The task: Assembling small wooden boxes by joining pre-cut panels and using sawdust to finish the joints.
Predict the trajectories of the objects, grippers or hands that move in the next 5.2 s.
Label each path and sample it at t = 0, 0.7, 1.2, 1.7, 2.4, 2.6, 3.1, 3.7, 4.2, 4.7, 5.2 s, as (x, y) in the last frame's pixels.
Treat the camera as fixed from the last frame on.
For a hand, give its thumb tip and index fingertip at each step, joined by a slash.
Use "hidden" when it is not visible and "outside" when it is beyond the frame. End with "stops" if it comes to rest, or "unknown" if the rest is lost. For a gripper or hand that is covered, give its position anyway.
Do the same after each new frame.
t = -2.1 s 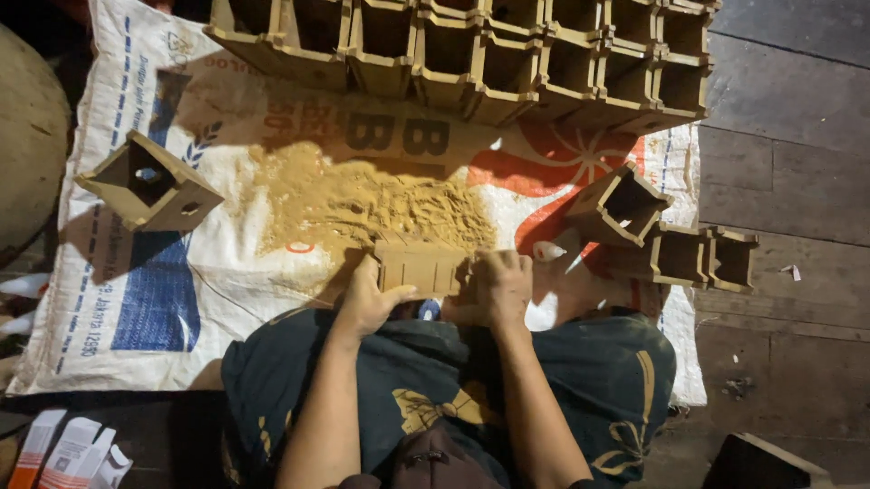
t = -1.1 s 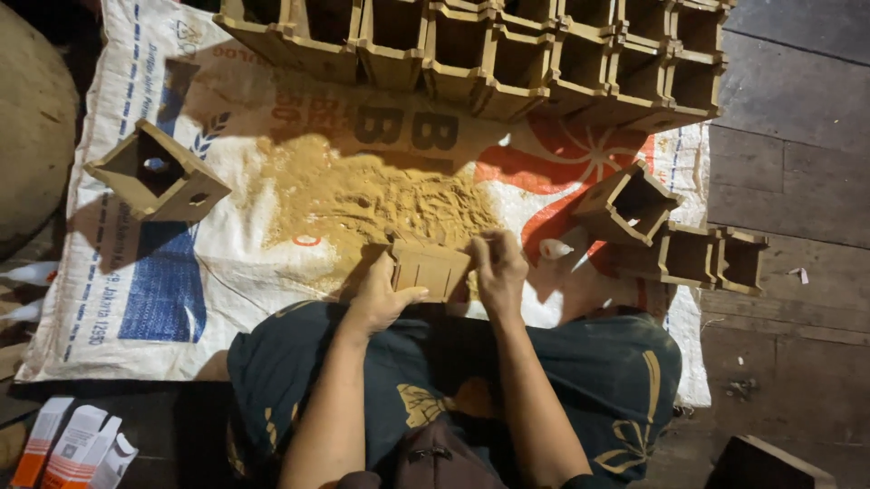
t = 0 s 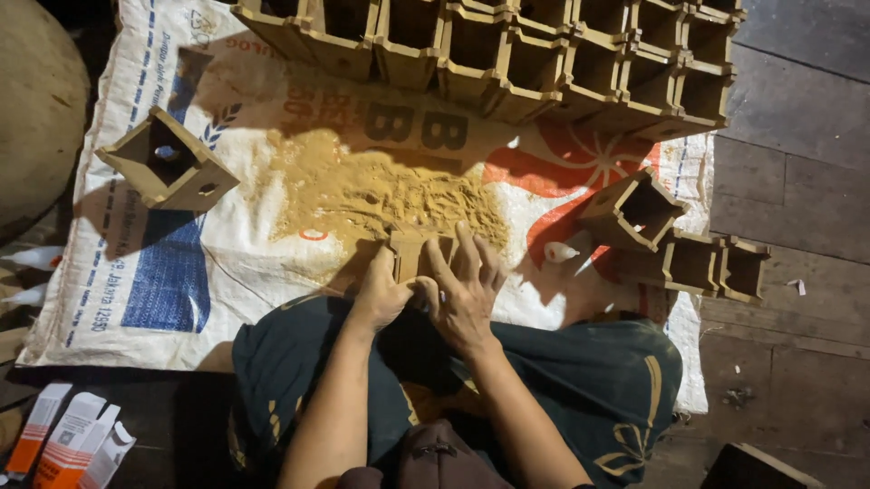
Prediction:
left hand: (427, 284)/(411, 240) (413, 287)/(407, 241) (425, 279)/(408, 245) (434, 288)/(416, 253) (421, 282)/(417, 240) (426, 288)/(416, 238) (424, 276)/(405, 247) (425, 291)/(420, 264) (415, 292)/(430, 256) (429, 286)/(414, 254) (435, 287)/(418, 256)
right hand: (421, 275)/(428, 243) (427, 282)/(425, 257) (476, 264)/(477, 260) (467, 256)/(473, 259) (424, 277)/(424, 245) (408, 284)/(403, 251) (472, 285)/(477, 271) (453, 261)/(455, 249) (427, 240)/(429, 235) (489, 266)/(495, 262) (494, 258)/(499, 259)

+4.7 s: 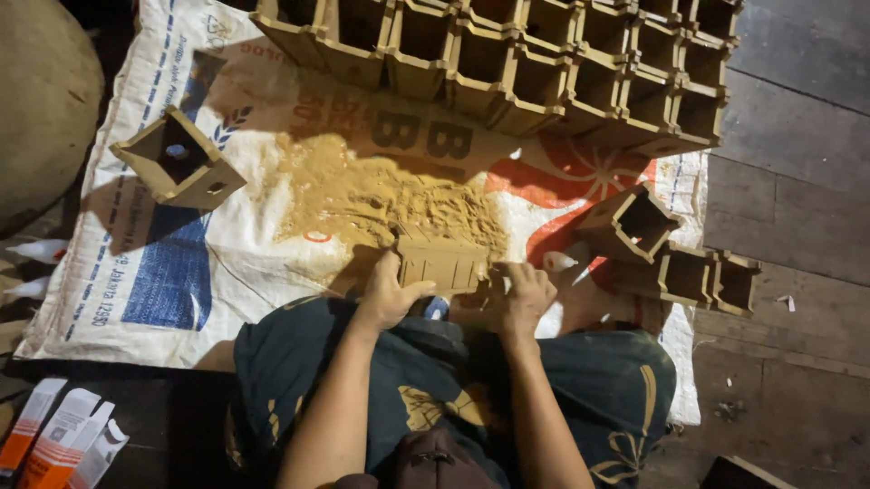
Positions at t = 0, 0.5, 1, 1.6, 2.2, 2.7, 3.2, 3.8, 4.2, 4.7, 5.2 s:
small grooved wooden box: (440, 265) (441, 269) (445, 272) (441, 272) (440, 274) (440, 281) (472, 347) (462, 328) stops
small white glue bottle: (559, 261) (559, 261) (559, 261) (559, 261) (559, 261) (554, 261) (566, 312) (470, 339) (468, 342) (465, 349) (460, 349)
left hand: (431, 292)/(417, 260) (438, 293)/(421, 262) (445, 291)/(433, 261) (445, 293)/(428, 255) (440, 298)/(429, 263) (438, 308)/(415, 288) (407, 350)/(439, 302) (405, 319)/(418, 297) (408, 318)/(422, 296) (414, 321)/(430, 298) (415, 325)/(434, 301)
right hand: (490, 274)/(496, 270) (495, 267)/(500, 267) (476, 271)/(508, 234) (496, 267)/(499, 269) (483, 253)/(496, 239) (544, 267)/(552, 269) (558, 320)/(572, 306) (465, 348)/(473, 333) (465, 349)/(470, 336) (463, 353)/(467, 342) (462, 352)/(464, 340)

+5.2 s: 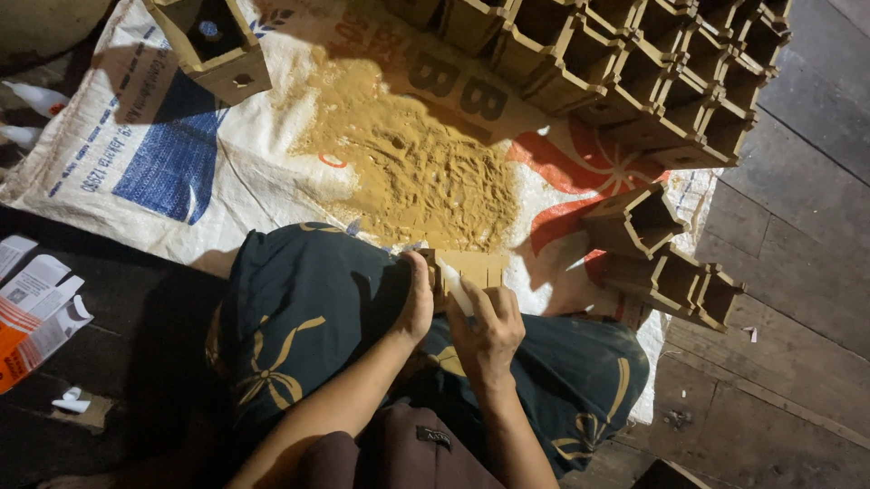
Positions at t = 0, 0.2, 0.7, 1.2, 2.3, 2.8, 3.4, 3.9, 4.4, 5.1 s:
small white glue bottle: (457, 289) (457, 290) (458, 291) (457, 292) (473, 292) (484, 293) (490, 292) (499, 292) (506, 292) (512, 291)
left hand: (421, 252)/(439, 241) (422, 253)/(442, 242) (426, 253)/(451, 241) (429, 250)/(456, 248) (430, 247)/(456, 274) (430, 246)/(453, 252) (415, 256)/(434, 251) (415, 253)/(414, 248) (414, 255)/(424, 246) (416, 254)/(432, 248)
right hand: (457, 294)/(464, 280) (457, 294)/(463, 282) (454, 294)/(460, 283) (455, 292)/(460, 284) (468, 293)/(475, 289) (482, 292)/(487, 284) (488, 293)/(496, 284) (496, 293)/(504, 287) (501, 293)/(512, 285) (507, 292)/(518, 284)

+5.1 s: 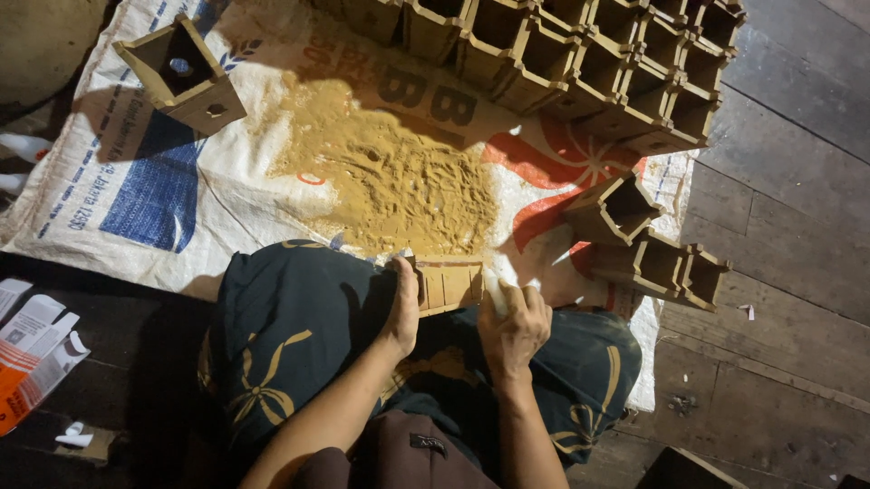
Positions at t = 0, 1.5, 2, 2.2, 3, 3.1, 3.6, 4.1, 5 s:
small grooved wooden box: (447, 284) (318, 147) (334, 174) (336, 189) (349, 219) (352, 224) (340, 253) (354, 241) (321, 179)
small white glue bottle: (495, 292) (543, 248) stops
left hand: (398, 264)/(416, 257) (355, 185)/(325, 149) (335, 194)/(314, 171) (331, 207)/(303, 176) (317, 213)/(318, 206) (318, 218)/(318, 205) (287, 243)/(291, 210) (298, 241)/(313, 207) (257, 183)/(278, 167)
right hand: (490, 293)/(500, 284) (542, 257)/(553, 246) (535, 271)/(575, 250) (553, 280)/(604, 264) (445, 342)/(457, 329) (441, 348)/(453, 328) (440, 351)/(444, 329) (436, 343)/(443, 331) (437, 256)/(466, 231)

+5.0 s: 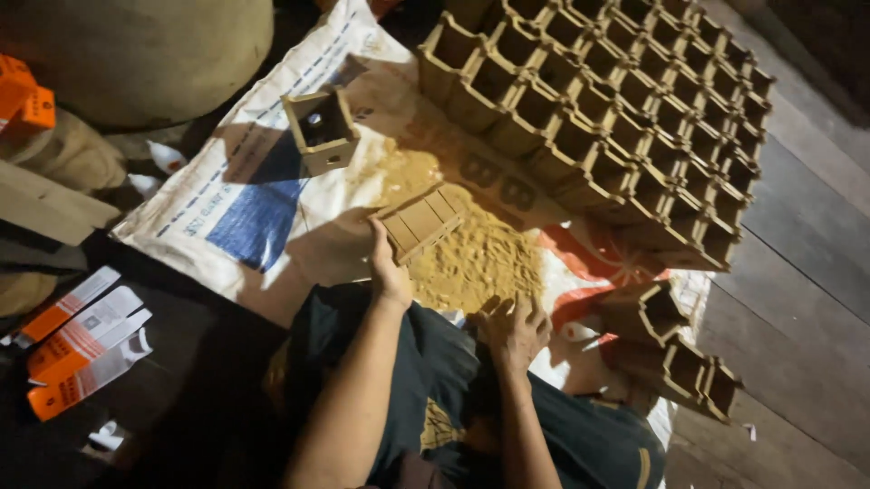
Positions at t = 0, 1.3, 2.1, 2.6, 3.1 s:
small grooved wooden box: (420, 223) (465, 246) (480, 266) stops
left hand: (373, 216)/(381, 205) (443, 225)/(421, 216) (460, 231)/(457, 231) stops
right hand: (486, 310)/(519, 292) (517, 288)/(520, 284) (496, 298)/(513, 286) (498, 296)/(516, 289) (490, 295)/(517, 282)

